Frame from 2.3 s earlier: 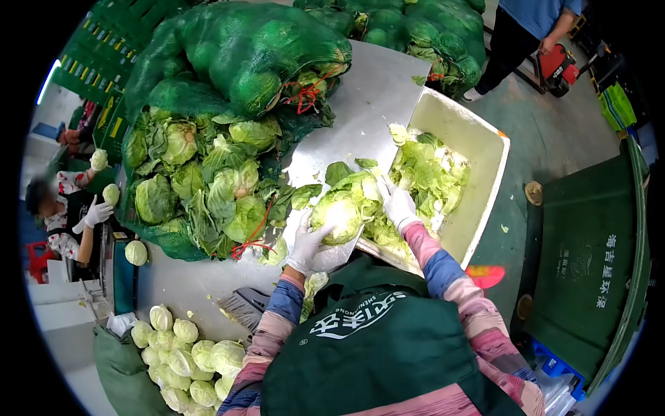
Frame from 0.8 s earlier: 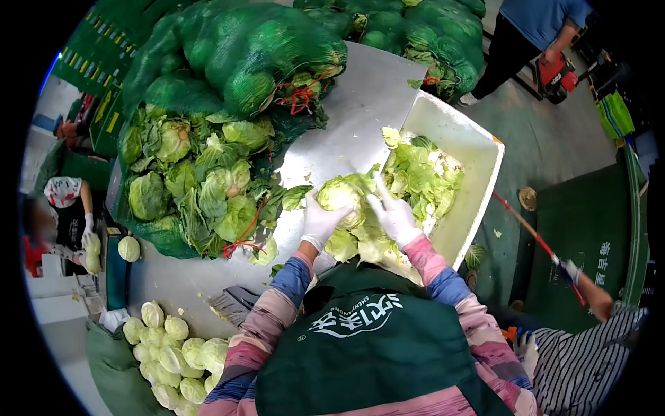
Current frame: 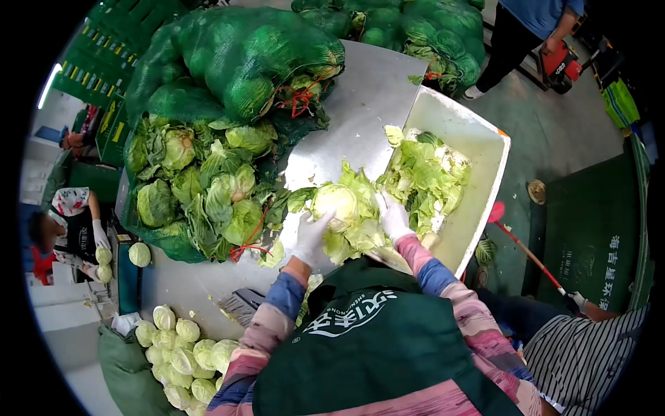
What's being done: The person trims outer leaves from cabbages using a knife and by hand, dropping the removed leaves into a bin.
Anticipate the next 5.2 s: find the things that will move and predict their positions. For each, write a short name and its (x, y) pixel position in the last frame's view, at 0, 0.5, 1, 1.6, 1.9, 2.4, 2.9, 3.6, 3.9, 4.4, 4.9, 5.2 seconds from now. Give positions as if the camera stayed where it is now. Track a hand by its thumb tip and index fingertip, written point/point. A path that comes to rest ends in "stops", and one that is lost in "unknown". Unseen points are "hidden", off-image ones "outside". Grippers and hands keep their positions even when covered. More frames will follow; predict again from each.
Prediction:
small knife: (378, 194) (350, 192) (371, 175) (368, 179) (346, 183) (359, 184) (360, 186) (378, 202) (362, 181) (347, 189) (330, 192) (318, 214)
small pale green cabbage: (336, 206) (351, 198) (347, 199) (330, 210) (343, 218) (353, 228) (354, 233) (319, 215) (325, 220) (319, 213) (317, 208) (329, 209)
left hand: (337, 212)/(313, 205) (361, 213)/(334, 185) (346, 217)/(316, 182) (332, 216)/(311, 203) (355, 236)/(321, 207) (357, 250)/(337, 209) (355, 257)/(335, 217) (318, 227)/(312, 203) (315, 231)/(317, 203) (302, 220)/(322, 203) (338, 227)/(295, 188) (340, 223)/(311, 196)
right hand: (377, 196)/(380, 187) (361, 202)/(363, 175) (371, 184)/(386, 163) (365, 202)/(370, 194) (340, 212)/(359, 188) (353, 217)/(374, 179) (352, 210)/(366, 202) (364, 214)/(382, 182) (355, 204)/(360, 201) (342, 215)/(341, 202) (345, 215)/(350, 185) (332, 227)/(339, 191)

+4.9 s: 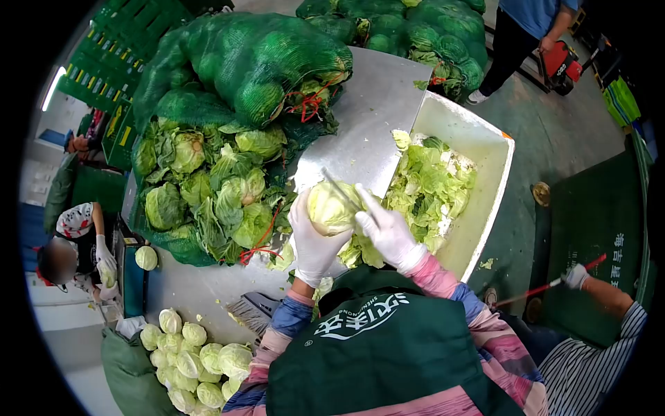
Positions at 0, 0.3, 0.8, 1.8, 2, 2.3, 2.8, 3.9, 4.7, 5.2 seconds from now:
small knife: (343, 193) (330, 215) (412, 186) (370, 201) (362, 203) (351, 202) (285, 144) (366, 150) (389, 227) (380, 229)
small pale green cabbage: (332, 207) (340, 209) (325, 212) (191, 294) (143, 281) stops
large green cabbage: (231, 165) (231, 165) (231, 165) (231, 165) (231, 165) (231, 165) (267, 176) (354, 208) (348, 225) (349, 223)
green cabbage with brownish patch: (241, 190) (241, 190) (241, 190) (241, 190) (241, 190) (250, 188) (265, 266) (275, 255) stops
left hand: (350, 227)/(308, 190) (351, 225)/(322, 199) (344, 227)/(307, 200) (184, 273)/(188, 265) (204, 192)/(203, 189) (228, 181)/(219, 179) (310, 222)/(303, 211) (364, 229)/(345, 184) (363, 248)/(322, 213) (366, 244)/(321, 208)
right hand: (357, 216)/(362, 187) (343, 229)/(350, 193) (410, 187)/(419, 179) (417, 194)/(430, 181) (377, 214)/(382, 201) (364, 208)/(368, 203) (286, 160)/(297, 135) (367, 181)/(373, 167) (390, 235)/(393, 225) (381, 239)/(391, 231)

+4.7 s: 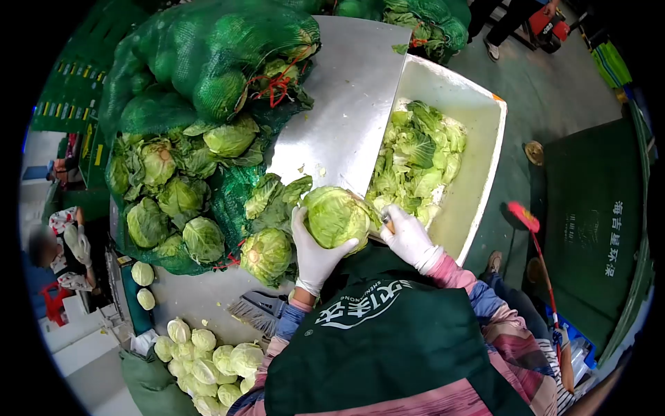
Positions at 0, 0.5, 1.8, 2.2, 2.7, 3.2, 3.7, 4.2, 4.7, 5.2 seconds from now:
small knife: (379, 215) (371, 215) (406, 150) (336, 154) (373, 157) (342, 157) (330, 146) (376, 140) (355, 158) (374, 142)
large green cabbage: (336, 216) (335, 215) (326, 186) (335, 181) (335, 192) (341, 176) (340, 176) (350, 193) (335, 188) (339, 183)
left hand: (354, 242)/(305, 209) (356, 237)/(303, 205) (322, 203)/(295, 184) (336, 193)/(307, 168) (332, 216)/(307, 179) (339, 175)/(319, 157) (335, 178)/(319, 160) (346, 212)/(321, 179) (326, 204)/(308, 183) (325, 196)/(310, 177)
right hand: (382, 224)/(384, 212) (373, 226)/(382, 216) (401, 163)/(409, 154) (348, 164)/(347, 142) (380, 171)/(389, 163) (359, 172)/(362, 139) (349, 151)/(348, 137) (369, 139)/(377, 142) (360, 182)/(363, 162) (374, 164)/(380, 162)

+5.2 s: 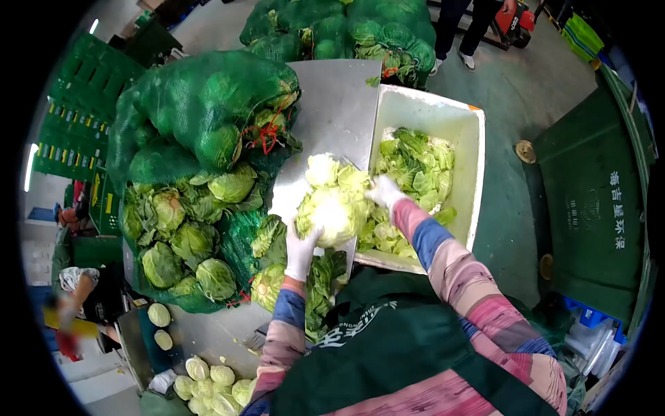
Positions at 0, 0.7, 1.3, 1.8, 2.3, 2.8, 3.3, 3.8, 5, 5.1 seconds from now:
small knife: (361, 174) (341, 180) (329, 182) (329, 191) (345, 175) (383, 184) (333, 195) (359, 190) (342, 199) (338, 197)
large green cabbage: (332, 215) (314, 222) (326, 218) (325, 210) (321, 226) (332, 212) (332, 209) (317, 223) stops
left hand: (320, 228)/(305, 212) (311, 227)/(292, 230) (322, 236)/(289, 207) (341, 220)/(297, 200) (323, 251)/(278, 227) (349, 223)/(302, 203) (353, 220)/(306, 194) (330, 242)/(288, 226) (321, 248)/(294, 210) (318, 246)/(295, 206)
right hand: (363, 194)/(368, 191) (336, 198)/(349, 183) (343, 191)/(346, 182) (329, 196)/(334, 178) (341, 186)/(354, 179) (372, 188)/(378, 173) (348, 206)/(353, 188) (364, 192)/(371, 193) (348, 219)/(354, 207) (349, 219)/(354, 211)

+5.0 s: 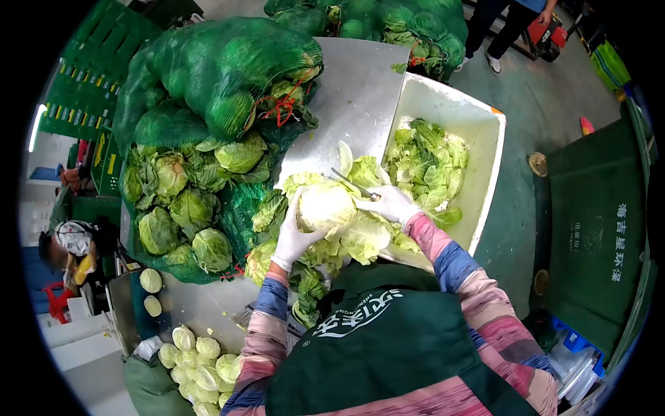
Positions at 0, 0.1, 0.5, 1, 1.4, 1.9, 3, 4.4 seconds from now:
small knife: (353, 183) (350, 181) (357, 176) (356, 173) (338, 174) (362, 180) (369, 155) hidden
large green cabbage: (325, 207) (325, 203) (307, 192) (287, 179) (297, 192) (285, 197) (262, 225) (192, 319)
left hand: (326, 231)/(302, 188) (323, 229)/(304, 184) (286, 205)/(286, 190) (289, 205)/(291, 185) (293, 215)/(270, 189) (257, 220)/(291, 196) (245, 234)/(277, 203) (194, 321)/(196, 305)
right hand: (358, 205)/(364, 193) (358, 204)/(364, 196) (365, 198)/(371, 198) (336, 179)/(350, 158) (324, 188)/(329, 186) (339, 199)/(357, 153) (349, 163)/(357, 131) (364, 257)/(359, 244)

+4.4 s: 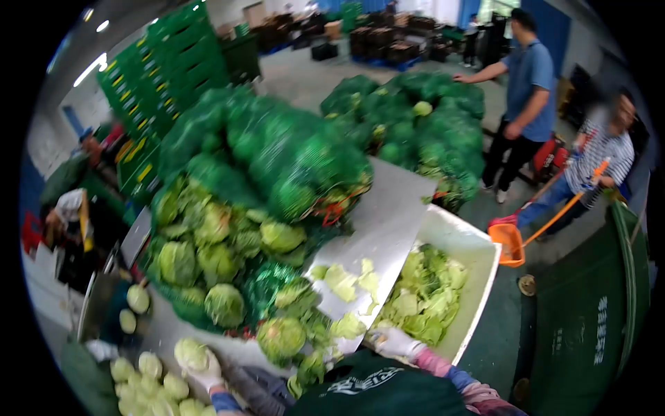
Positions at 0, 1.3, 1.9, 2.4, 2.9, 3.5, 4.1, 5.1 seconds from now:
small knife: hidden (358, 301) (376, 293) (353, 304) (338, 301) (336, 296) (367, 294) (374, 291)
large green cabbage: (191, 355) (148, 341) stops
green cabbage with brownish patch: (282, 339) (356, 298) (358, 294) (338, 311) (337, 313) (341, 314) (341, 320) (337, 314)
left hand: (185, 357)/(189, 345) (365, 312)/(334, 273) (367, 309)/(341, 276) (321, 308)/(314, 295) (337, 310)/(325, 307) (343, 312)/(321, 306) (337, 329)/(322, 316) (314, 329)/(316, 324)
right hand: (373, 346)/(369, 336) (370, 316)/(374, 308) (378, 299)/(380, 294) (348, 315)/(356, 299) (349, 313)/(350, 294) (346, 304)/(346, 289) (358, 291)/(366, 295) (366, 306)/(372, 293)

